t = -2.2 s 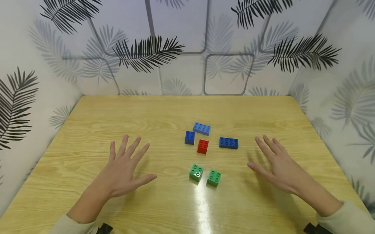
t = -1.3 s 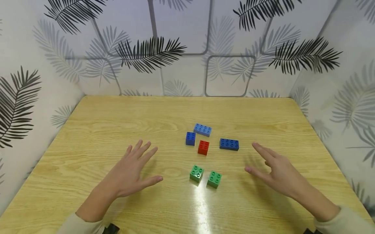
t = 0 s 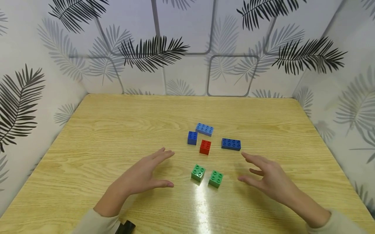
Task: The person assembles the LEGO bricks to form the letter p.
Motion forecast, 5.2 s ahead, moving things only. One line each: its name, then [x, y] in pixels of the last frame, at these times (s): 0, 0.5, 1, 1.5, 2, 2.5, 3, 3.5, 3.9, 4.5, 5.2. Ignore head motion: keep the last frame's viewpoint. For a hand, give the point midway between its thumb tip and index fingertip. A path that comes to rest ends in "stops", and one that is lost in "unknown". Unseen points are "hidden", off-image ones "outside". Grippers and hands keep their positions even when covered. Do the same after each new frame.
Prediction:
green square LEGO brick: [216, 179] [216, 179] [216, 179] [216, 179] [216, 179] [216, 179] [216, 178] [215, 177] [215, 176] [216, 174] [216, 169]
left hand: [176, 164] [182, 166] [185, 167] [189, 167] [194, 166] [198, 167] stops
right hand: [237, 162] [230, 165] [226, 169] [221, 170] [218, 171] [218, 172] [215, 175] [212, 174] [212, 174] [214, 171] [213, 166]

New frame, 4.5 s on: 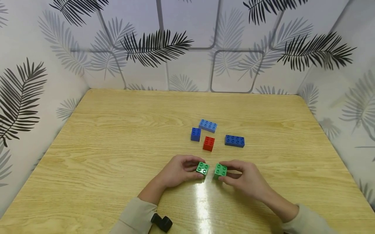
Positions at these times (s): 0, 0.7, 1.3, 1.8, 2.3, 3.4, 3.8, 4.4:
green square LEGO brick: [220, 171] [220, 166] [218, 164] [214, 162] [208, 162] [204, 162] stops
right hand: [217, 168] [217, 163] [214, 161] [211, 159] [206, 159] [202, 159] stops

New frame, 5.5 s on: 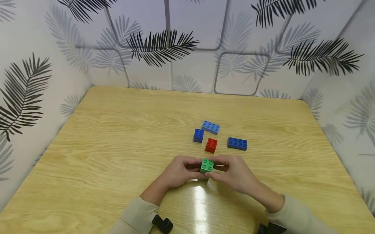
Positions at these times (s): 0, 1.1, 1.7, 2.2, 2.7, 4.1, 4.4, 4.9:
right hand: [205, 163] [210, 163] [215, 160] [221, 155] [225, 152] [238, 142] stops

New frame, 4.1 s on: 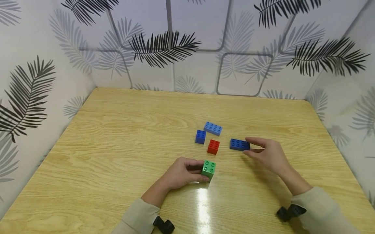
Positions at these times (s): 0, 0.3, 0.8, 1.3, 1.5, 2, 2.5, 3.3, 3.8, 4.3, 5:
long dark blue LEGO brick: [240, 145] [240, 145] [240, 145] [240, 144] [240, 144] [240, 144] [241, 144] [239, 146] [237, 147] [233, 148] [232, 152]
right hand: [241, 144] [241, 142] [241, 143] [240, 143] [240, 143] [240, 144] [242, 144] [241, 145] [239, 146] [235, 148] [233, 151]

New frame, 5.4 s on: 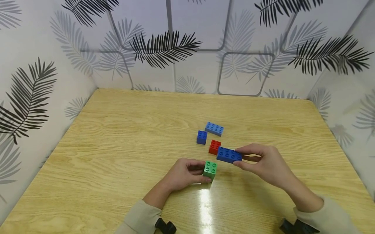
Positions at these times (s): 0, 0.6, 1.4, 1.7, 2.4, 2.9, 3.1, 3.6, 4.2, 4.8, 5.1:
long dark blue LEGO brick: [229, 155] [224, 160] [221, 162] [219, 164] stops
right hand: [231, 154] [226, 159] [222, 162] [219, 163] [216, 164] [216, 163] [216, 164] [217, 164] [218, 161] [224, 152] [224, 151]

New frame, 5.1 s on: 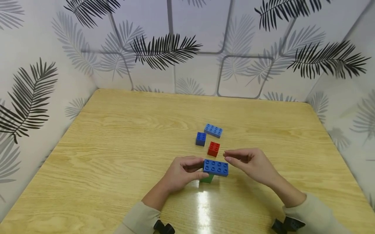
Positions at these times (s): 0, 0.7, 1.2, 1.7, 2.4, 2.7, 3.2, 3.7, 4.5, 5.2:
right hand: [223, 153] [221, 151] [218, 151] [217, 148] [216, 147] [215, 147] [213, 147] [214, 147] [216, 147] [218, 146]

